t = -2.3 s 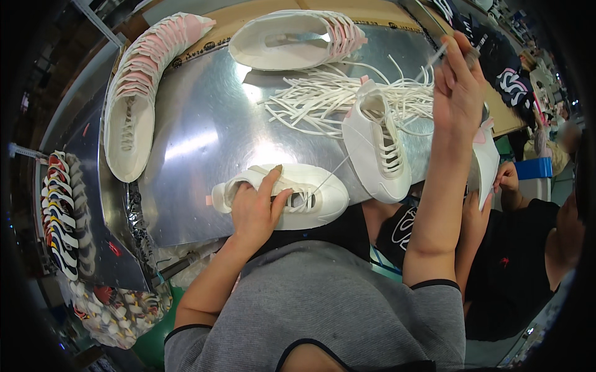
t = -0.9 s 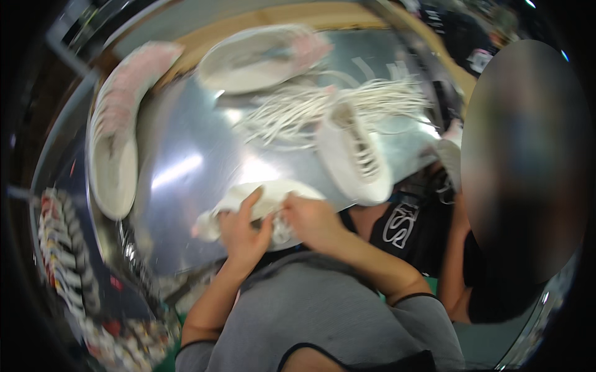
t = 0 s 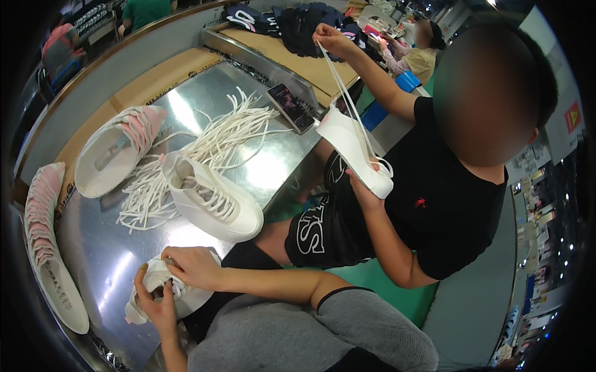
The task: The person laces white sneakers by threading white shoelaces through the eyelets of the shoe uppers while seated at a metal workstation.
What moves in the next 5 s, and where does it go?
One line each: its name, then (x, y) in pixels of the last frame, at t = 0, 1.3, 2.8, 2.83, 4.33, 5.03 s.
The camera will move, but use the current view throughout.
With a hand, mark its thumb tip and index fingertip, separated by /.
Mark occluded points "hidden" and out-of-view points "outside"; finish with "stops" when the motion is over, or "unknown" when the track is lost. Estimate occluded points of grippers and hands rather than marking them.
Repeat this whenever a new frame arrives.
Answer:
white sneaker upper with pink heel: (172, 286) (161, 268) (163, 271) (163, 271) (164, 268) (171, 280)
white shoelace: (177, 285) (167, 263) (171, 264) (171, 264) (168, 266) (174, 281)
small metal lacing awl: hidden (187, 283) (188, 264) (188, 264) hidden (173, 258)
left hand: (166, 287)/(142, 267) (149, 265)/(143, 253) (176, 291)/(169, 281) (176, 290)/(169, 280) (182, 292)/(173, 281) (175, 304)/(181, 293)
right hand: (169, 265)/(166, 256) (182, 294)/(175, 289) (177, 275)/(179, 275) (175, 275)/(177, 275) (179, 281)/(183, 276) (171, 264)/(170, 256)

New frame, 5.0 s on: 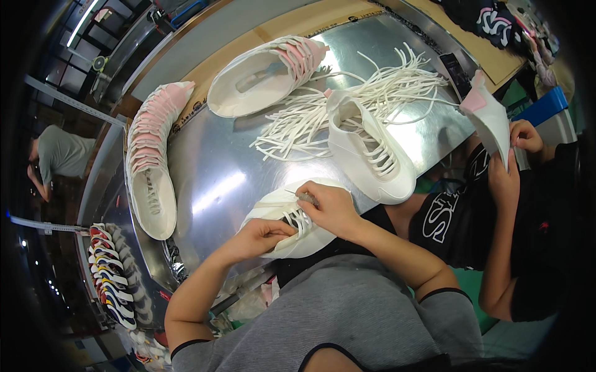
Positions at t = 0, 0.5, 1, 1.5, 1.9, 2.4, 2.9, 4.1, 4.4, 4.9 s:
white sneaker upper with pink heel: (293, 218) (288, 219) (284, 225) (281, 225) (281, 227) (279, 228) (278, 230) (289, 220) (287, 224) (210, 245)
white shoelace: (296, 219) (294, 220) (296, 219) (292, 221) (289, 222) (284, 225) (283, 229) (302, 220) (300, 223) (240, 215)
small metal lacing awl: (305, 197) (304, 206) (314, 199) (313, 199) (316, 201) (323, 229) (331, 225) (324, 208) (337, 195) hidden
left hand: (286, 242)/(297, 233) (284, 236)/(281, 230) (281, 222)/(272, 201) (277, 221)/(273, 202) (281, 220)/(276, 197) (284, 215)/(280, 195) (288, 216)/(285, 195) (278, 214)/(281, 188) (246, 249)/(225, 236) (222, 253)/(213, 230)
right hand: (301, 203)/(302, 194) (293, 211)/(296, 202) (304, 207)/(307, 206) (300, 207)/(303, 202) (306, 212)/(309, 208) (324, 231)/(314, 228) (329, 230)/(323, 223) (321, 213)/(323, 204) (326, 199)/(328, 196) (354, 169)/(352, 155)

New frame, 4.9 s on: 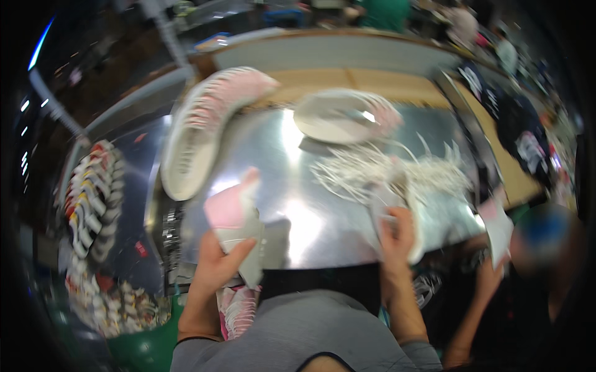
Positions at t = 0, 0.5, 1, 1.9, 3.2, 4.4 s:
white sneaker upper with pink heel: (238, 228) (194, 148) (193, 144) hidden hidden hidden
white sneaker upper with pink heel: (396, 212) (422, 210) (276, 201) (203, 146) (201, 157) (201, 157)
white sneaker upper with pink heel: (338, 116) (338, 116) (338, 116) (338, 116) (301, 218) (305, 220)
white shoelace: (281, 216) (233, 179) (191, 142) hidden hidden hidden
white shoelace: hidden hidden hidden hidden (350, 264) (328, 247)
left hand: (247, 240)/(249, 216) (220, 138)/(214, 126) (255, 204)/(249, 165) (226, 150)/(230, 127) (278, 217)/(281, 203) (318, 224)/(323, 219)
right hand: (385, 224)/(390, 212) (432, 215)/(437, 208) (299, 193)/(296, 191) (427, 153)/(431, 154) (323, 229)/(320, 227) (326, 229)/(326, 230)

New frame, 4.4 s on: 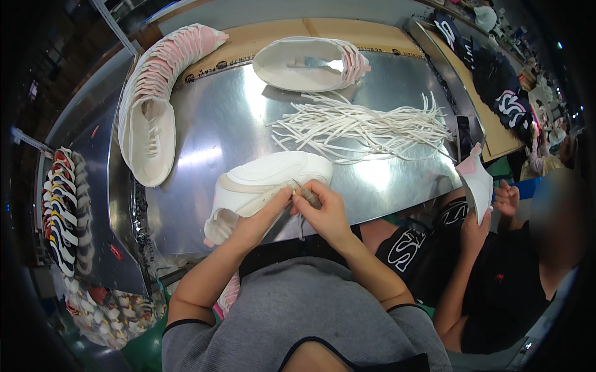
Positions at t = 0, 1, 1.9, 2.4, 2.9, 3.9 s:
white sneaker upper with pink heel: (270, 189) (261, 200) (268, 173) (271, 162) (273, 160) (266, 189)
white shoelace: (300, 216) (292, 215) (293, 200) (298, 181) (315, 184) (305, 179)
small metal lacing awl: (308, 195) hidden (338, 163) (311, 194) (331, 218) (314, 183)
left hand: (285, 192)/(289, 185) (284, 211)/(283, 196) (279, 199)/(277, 185) (274, 199)/(278, 189) (276, 196)/(277, 188) (273, 207)/(275, 190)
right hand: (295, 196)/(295, 197) (310, 205)/(311, 195) (318, 164)/(325, 153) (307, 186)/(284, 191) (319, 216)/(319, 219) (303, 187)/(303, 174)

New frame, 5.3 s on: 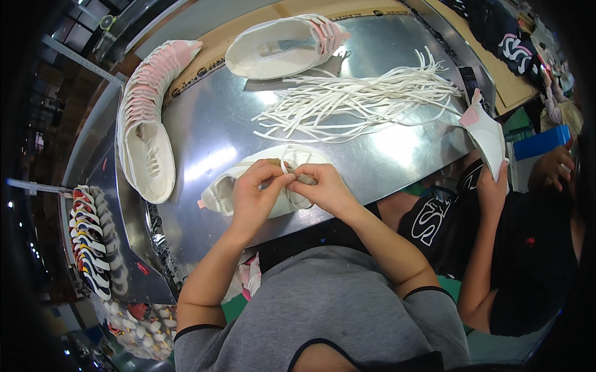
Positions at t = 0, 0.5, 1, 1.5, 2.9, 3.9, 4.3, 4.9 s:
white sneaker upper with pink heel: (268, 181) (267, 177) (269, 176) (271, 184) (278, 185) (283, 178) (271, 178) (272, 189)
white shoelace: (289, 170) (293, 166) (300, 170) (300, 174) (303, 206) (228, 191) (305, 180) (302, 186)
small metal lacing awl: (305, 179) (310, 172) (320, 197) hidden (346, 169) (351, 168) (334, 186) (316, 178)
left hand: (288, 178)/(287, 175) (293, 191)/(287, 180) (294, 190)/(286, 182) (296, 199)/(292, 188) (276, 191)/(276, 187) (162, 219)/(161, 218) (291, 188)/(292, 183) (286, 176)/(286, 178)
right hand: (289, 186)/(290, 181) (293, 176)/(298, 171) (313, 197)/(316, 191) (307, 195)/(316, 187) (326, 173)/(338, 166) (331, 171)/(344, 167) (321, 190)/(317, 178) (301, 186)/(307, 167)

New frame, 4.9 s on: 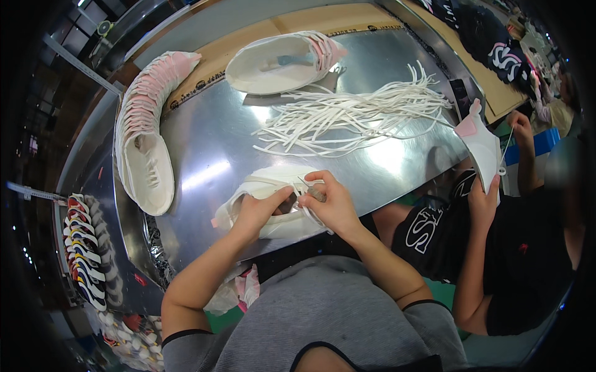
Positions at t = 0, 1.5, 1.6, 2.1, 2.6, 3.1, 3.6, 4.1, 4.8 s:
white sneaker upper with pink heel: (273, 202) (284, 201) (280, 202) (279, 209) (277, 203) (280, 203) (288, 213) (291, 198) (292, 198)
white shoelace: (303, 199) (299, 209) (308, 215) (305, 213) (296, 217) (296, 224) (308, 230) (313, 201) (315, 198)
small metal lacing awl: (316, 191) hidden hidden hidden (325, 172) (306, 217) (318, 256) (325, 207) (333, 223)
left hand: (287, 189)/(286, 191) (286, 202)/(288, 196) (283, 209)/(285, 205) (284, 225)/(285, 221) (286, 250)/(290, 247) (302, 259)/(299, 257) (274, 224)/(271, 214) (285, 214)/(285, 202) (302, 216)/(293, 205)
right hand: (301, 198)/(307, 180) (303, 200)/(305, 194) (316, 185)/(316, 179) (303, 178)/(304, 169) (313, 172)/(315, 163) (304, 225)/(296, 232) (304, 267)/(297, 265) (312, 214)/(310, 200) (321, 221)/(325, 213)

